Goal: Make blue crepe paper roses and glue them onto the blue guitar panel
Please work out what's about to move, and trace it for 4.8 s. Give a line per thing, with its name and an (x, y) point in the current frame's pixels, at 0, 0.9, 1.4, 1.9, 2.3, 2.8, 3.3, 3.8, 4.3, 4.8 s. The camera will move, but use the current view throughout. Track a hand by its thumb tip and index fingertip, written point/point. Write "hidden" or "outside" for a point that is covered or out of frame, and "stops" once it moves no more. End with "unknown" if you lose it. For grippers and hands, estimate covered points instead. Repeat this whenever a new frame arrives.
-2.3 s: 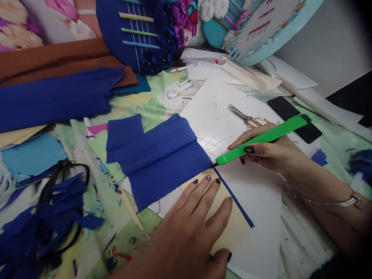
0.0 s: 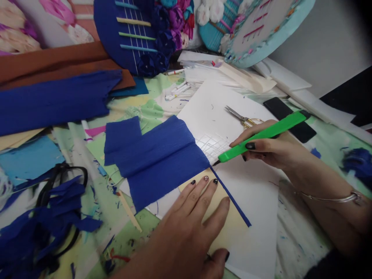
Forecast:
green pen: (261, 137) (264, 136) (267, 120) (235, 131) (246, 138) (246, 133) stops
L-shaped blue crepe paper piece: (163, 161) (163, 161) (169, 161) (169, 161) (169, 161) (171, 158) (171, 157) (171, 158) (168, 155) (167, 153)
pale yellow card: (221, 221) (221, 221) (220, 226) (184, 278) outside outside stops
left hand: (225, 255)/(230, 204) (223, 254)/(229, 203) (226, 258)/(232, 206) outside/(202, 247) (231, 267)/(217, 265) (217, 253)/(222, 244) (218, 251)/(237, 233) (228, 255)/(237, 242) (211, 235)/(222, 235) (205, 225)/(222, 231)
right hand: (246, 146)/(235, 146) (247, 144)/(238, 143) (256, 122)/(248, 107) (244, 132)/(223, 126) (243, 168)/(235, 168) (252, 228)/(255, 234) (259, 229)/(253, 228) (260, 222)/(264, 231) (257, 210)/(264, 217) (268, 200)/(256, 183)

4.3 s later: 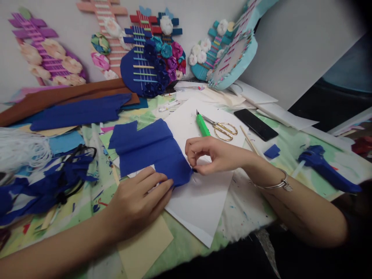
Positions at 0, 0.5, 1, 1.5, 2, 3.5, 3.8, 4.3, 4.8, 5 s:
L-shaped blue crepe paper piece: (157, 151) (155, 148) (159, 145) (158, 152) (160, 155) (159, 157) (168, 156) (165, 149) (166, 150) (163, 145)
left hand: (167, 188)/(173, 186) (160, 173)/(165, 171) (159, 164)/(162, 153) (175, 192)/(167, 199) (176, 213)/(182, 205) (176, 212)/(181, 205) (168, 184)/(168, 195) (184, 146)/(182, 134) (186, 113)/(179, 103) (181, 108)/(170, 93)
right hand: (198, 169)/(199, 170) (192, 151)/(188, 143) (183, 156)/(180, 155) (182, 149)/(177, 145) (176, 157)/(171, 137) (175, 151)/(167, 150) (180, 141)/(173, 136) (188, 134)/(178, 121) (220, 130)/(219, 127) (218, 133)/(220, 130)

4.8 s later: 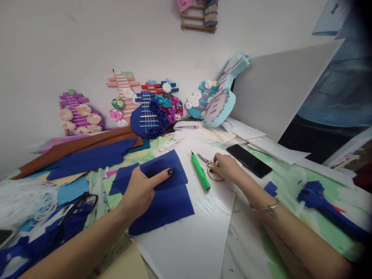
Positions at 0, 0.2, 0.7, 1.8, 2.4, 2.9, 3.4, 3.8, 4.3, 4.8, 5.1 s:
L-shaped blue crepe paper piece: (164, 191) (158, 185) (147, 180) (149, 173) stops
gold-handled scissors: (210, 166) (210, 167) (210, 153) (192, 194) (191, 193) (191, 193) (191, 193) (190, 193) (191, 193) (191, 193) (189, 190)
left hand: (174, 168)/(170, 156) (169, 166)/(163, 150) (159, 161)/(154, 149) (160, 164)/(159, 159) (159, 167)/(157, 162) (160, 168)/(157, 162) (163, 164)/(158, 160) (161, 165)/(158, 160) (161, 163)/(159, 160) (160, 160)/(157, 152) (155, 158)/(154, 149)
right hand: (214, 168)/(214, 164) (212, 171)/(214, 167) (201, 155)/(202, 152) (174, 196)/(189, 203) (173, 196)/(187, 202) (172, 197)/(187, 203) (171, 197)/(191, 203) (171, 198)/(191, 203) (171, 198)/(191, 203) (171, 198)/(191, 203) (175, 194)/(190, 203)

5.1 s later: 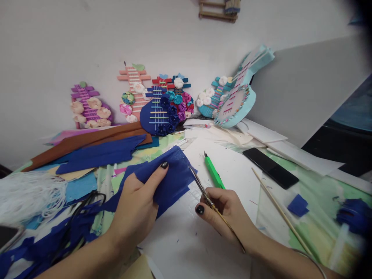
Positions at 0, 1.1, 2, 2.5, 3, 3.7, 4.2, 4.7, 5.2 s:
L-shaped blue crepe paper piece: (167, 180) (175, 185) (176, 186) (176, 187) (177, 187) (176, 185) (177, 193) (171, 183) (164, 179)
gold-handled scissors: (209, 201) (212, 202) (213, 201) (212, 200) (212, 200) (215, 198) (219, 198) (213, 203) (210, 211)
left hand: (173, 163)/(169, 151) (181, 177)/(182, 168) unknown
right hand: (194, 207)/(210, 217) (195, 209)/(210, 215) (194, 205)/(209, 214) (194, 203)/(210, 214) (194, 203)/(213, 214) (198, 199)/(206, 208) (202, 200)/(208, 207) (199, 211)/(209, 217) (196, 220)/(212, 226)

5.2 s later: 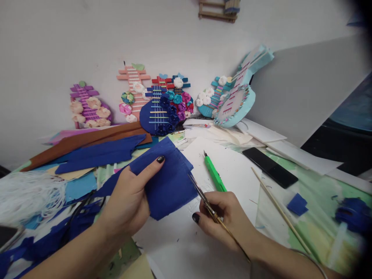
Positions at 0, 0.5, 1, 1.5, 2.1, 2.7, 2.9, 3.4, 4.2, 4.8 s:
L-shaped blue crepe paper piece: (164, 178) (175, 190) (175, 191) (174, 191) (175, 192) (175, 191) (175, 191) (175, 193) (178, 198) (184, 204)
left hand: (167, 158)/(164, 145) (182, 169)/(175, 156) (182, 171)/(175, 158) (182, 172)/(177, 162) (181, 170)/(177, 162) (181, 170)/(176, 162) (182, 171)/(177, 162) (182, 171)/(177, 161) (187, 175)/(183, 169) (191, 182)/(180, 166)
right hand: (196, 219)/(212, 225) (195, 214)/(206, 220) (196, 215)/(208, 220) (197, 214)/(207, 220) (196, 211)/(209, 219) (198, 212)/(208, 220) (197, 214)/(208, 220) (196, 211)/(211, 219) (200, 213)/(206, 218) (196, 208)/(209, 220)

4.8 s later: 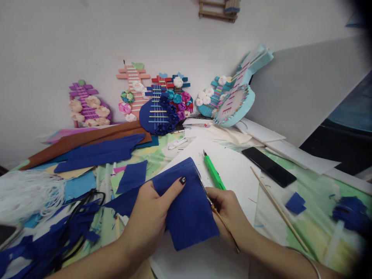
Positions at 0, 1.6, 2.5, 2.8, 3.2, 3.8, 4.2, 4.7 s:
L-shaped blue crepe paper piece: (184, 202) (185, 202) (177, 192) (175, 189) (171, 187) (161, 173) (159, 185) (162, 189)
gold-handled scissors: (212, 205) hidden (215, 194) (220, 188) (215, 194) (214, 190) (219, 188) (219, 199)
left hand: (191, 180)/(180, 165) (191, 183)/(182, 166) (187, 175)/(180, 160) (186, 172)/(181, 159) (182, 169)/(179, 158) (167, 158)/(164, 144) (179, 168)/(177, 157) (181, 184)/(169, 171)

